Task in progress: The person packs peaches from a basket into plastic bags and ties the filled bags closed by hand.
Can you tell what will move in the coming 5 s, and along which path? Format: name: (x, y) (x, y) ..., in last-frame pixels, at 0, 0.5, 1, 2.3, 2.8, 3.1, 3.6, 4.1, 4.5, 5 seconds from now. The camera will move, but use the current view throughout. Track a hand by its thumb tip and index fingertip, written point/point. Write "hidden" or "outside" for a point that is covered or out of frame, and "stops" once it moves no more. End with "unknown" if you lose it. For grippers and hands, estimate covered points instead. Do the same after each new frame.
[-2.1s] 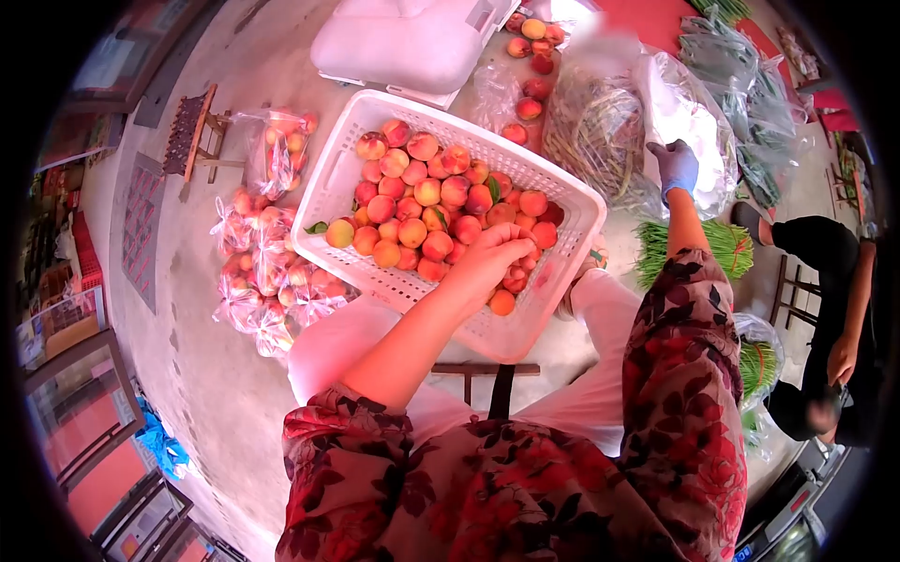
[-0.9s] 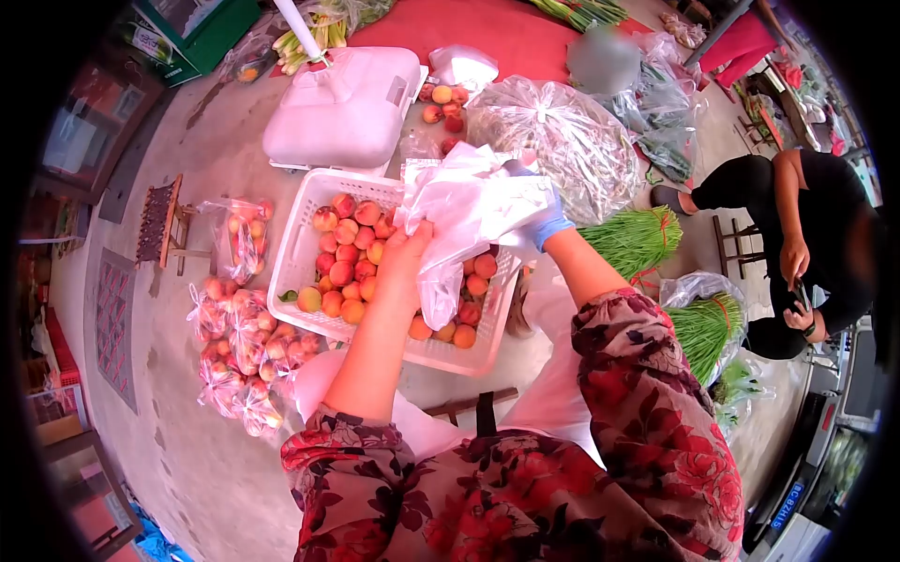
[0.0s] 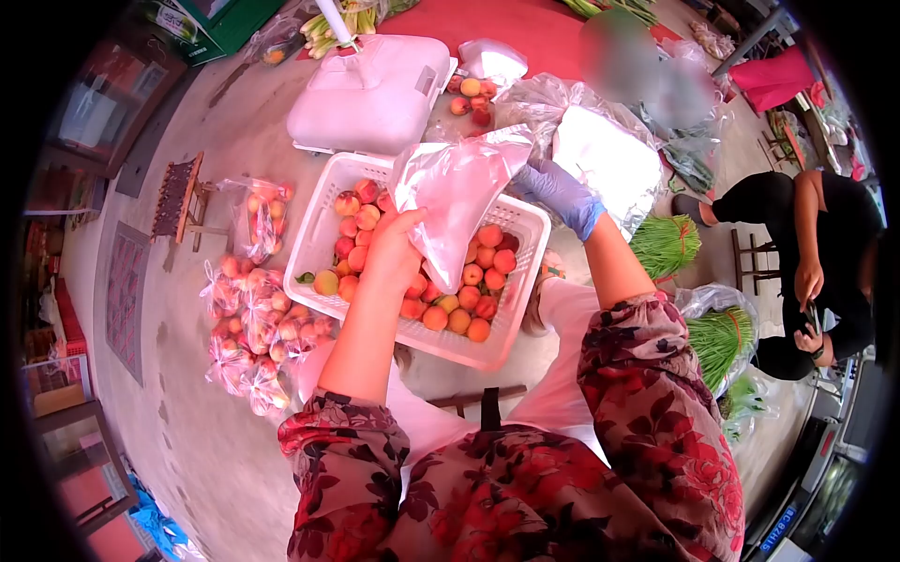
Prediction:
clear plastic bag: (453, 197) (454, 251) (448, 223) (442, 239) (452, 193) (472, 187) (440, 236) (435, 212) (389, 222) (342, 229)
left hand: (423, 209)/(425, 193) (399, 224)/(390, 210) (402, 217)/(395, 207) (432, 221)/(422, 224) (415, 228)/(406, 223) (364, 232)/(347, 207) (363, 210)/(363, 198) (377, 257)/(372, 237) (274, 217)/(285, 213) (296, 268)/(303, 266)
right hand: (507, 169)/(507, 176) (471, 217)/(465, 215) (477, 170)/(471, 170) (484, 175)/(475, 188) (512, 159)/(504, 158) (563, 126)/(563, 130) (501, 206)/(498, 188) (506, 206)/(497, 187) (455, 159)/(450, 139) (422, 280)/(437, 258)

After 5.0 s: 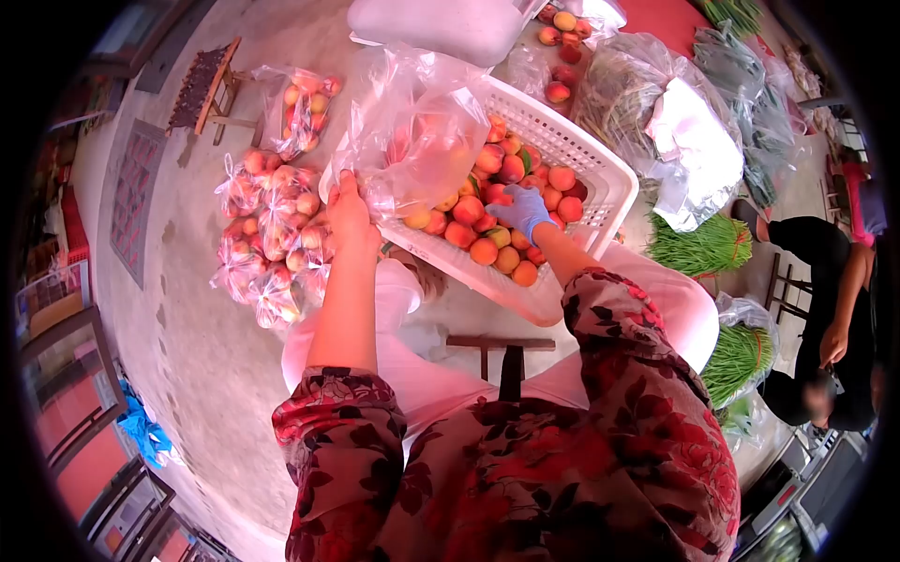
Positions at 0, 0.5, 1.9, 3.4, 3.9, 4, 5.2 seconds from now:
clear plastic bag: (415, 133) (405, 173) (503, 230) (509, 221) (501, 223) (500, 222) (520, 190)
orange peach with a leaf: hidden hidden hidden (502, 232) (519, 210) (524, 204) (544, 103)
left hand: (346, 171)/(355, 169) (347, 189)/(358, 190) (466, 216)/(458, 215) (456, 206)/(458, 207) (461, 208)/(464, 211) (460, 209)/(463, 213) (501, 176)/(498, 161)
right hand: (489, 211)/(507, 190) (459, 220)/(484, 195) (504, 209)/(504, 203) (503, 212)/(500, 208) (543, 195)/(514, 193) (548, 187)/(512, 186) (562, 99)/(548, 95)

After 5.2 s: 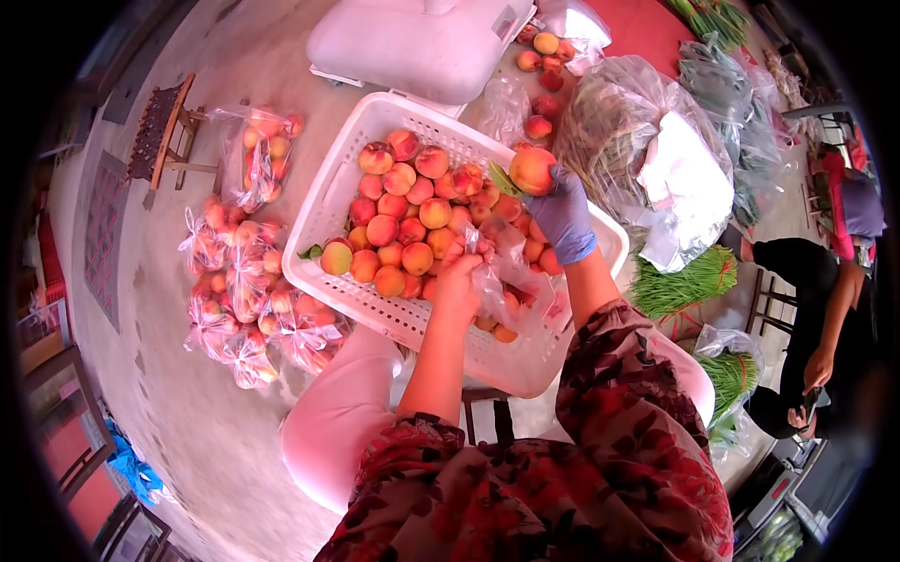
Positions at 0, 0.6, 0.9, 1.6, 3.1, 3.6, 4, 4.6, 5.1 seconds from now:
clear plastic bag: (503, 274) (500, 225) (488, 245) (447, 263) (430, 266) (442, 261) (454, 263) (398, 270) (396, 273)
orange peach with a leaf: (533, 170) (522, 149) (521, 145) (521, 145) hidden hidden hidden hidden hidden
red-orange peach: hidden hidden hidden (460, 202) (440, 276) (436, 275) hidden hidden hidden
yellow-orange peach: hidden hidden hidden hidden (426, 211) (430, 204) (442, 278) hidden hidden
left hand: (482, 258)/(479, 239) (462, 210)/(460, 198) (432, 215)/(434, 209) (390, 249)/(394, 243) (378, 250)/(383, 245) (379, 247)/(384, 243) (386, 251)/(391, 242) (375, 251)/(381, 246) (376, 254)/(383, 250)
right hand: (554, 164)/(536, 154) (517, 138)/(516, 112) (530, 97)/(524, 90) (449, 188)/(449, 182) (431, 224)/(431, 190) (433, 219)/(433, 196) (450, 284)/(447, 256) (355, 178)/(376, 140) (357, 176)/(378, 142)

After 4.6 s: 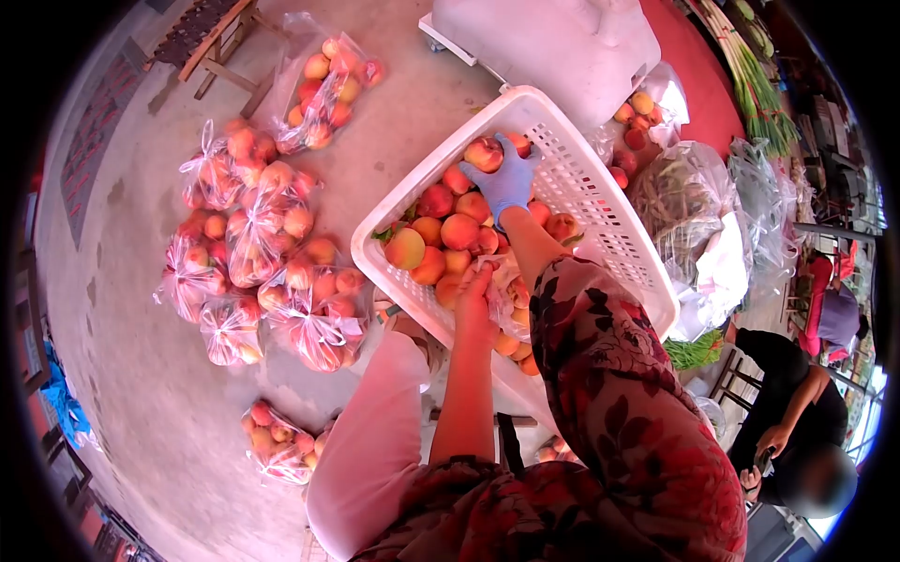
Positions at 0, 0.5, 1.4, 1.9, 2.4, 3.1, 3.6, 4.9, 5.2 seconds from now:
clear plastic bag: (506, 292) (501, 295) (564, 335) (562, 325) (633, 387) (554, 359) (550, 329) (538, 319) (522, 316)
mottled red and yellow peach: (484, 153) (484, 155) (556, 309) (543, 299) (591, 366) (538, 319) hidden (523, 312) (523, 306)
red peach: hidden hidden hidden hidden hidden (512, 268) hidden (462, 237) (456, 232)
left hand: (484, 263)/(491, 259) (482, 265)/(490, 264) (550, 308)/(556, 300) (519, 317)/(527, 312) (567, 406)/(575, 395) (513, 370)/(515, 345) (511, 367)/(516, 350) (475, 352)/(480, 328) (477, 349)/(485, 327)
right hand: (467, 166)/(505, 136) (468, 165)/(502, 138) (556, 339)/(571, 319) (620, 286)/(615, 281) (701, 344)/(696, 340) (541, 275)/(546, 252) (494, 285)/(474, 253) (462, 259)/(466, 217) (464, 260)/(458, 221)

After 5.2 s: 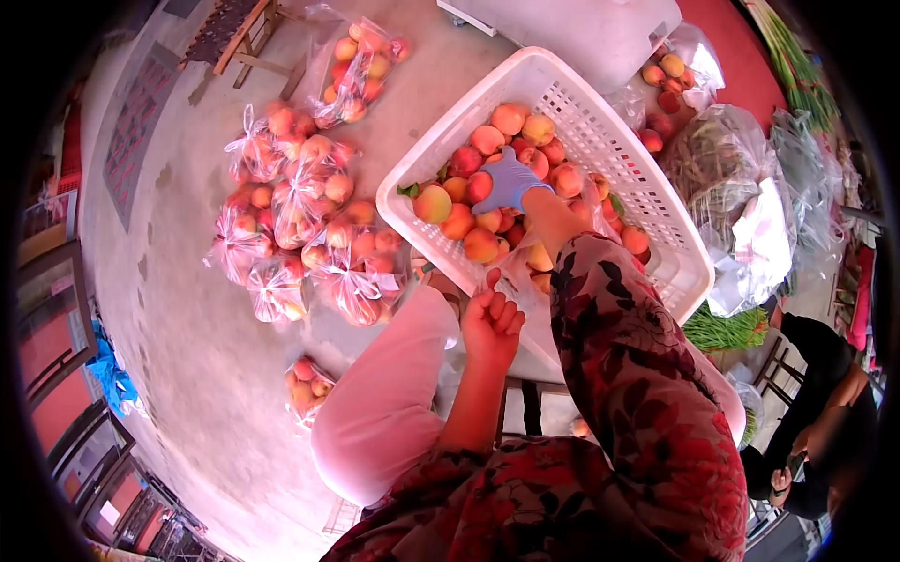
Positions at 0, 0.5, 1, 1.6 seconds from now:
clear plastic bag: (534, 263) (583, 288) (576, 278) (620, 348)
mottled red and yellow peach: (540, 256) (549, 261) (558, 266) (590, 338)
red peach: (478, 187) (551, 297) hidden hidden
left hand: (489, 293)/(498, 273) (516, 306)/(530, 280) (544, 306)/(559, 289) (554, 337)/(561, 330)
right hand: (486, 213)/(482, 178) (555, 309)/(562, 269) (587, 189)/(589, 184) (696, 311)/(696, 322)

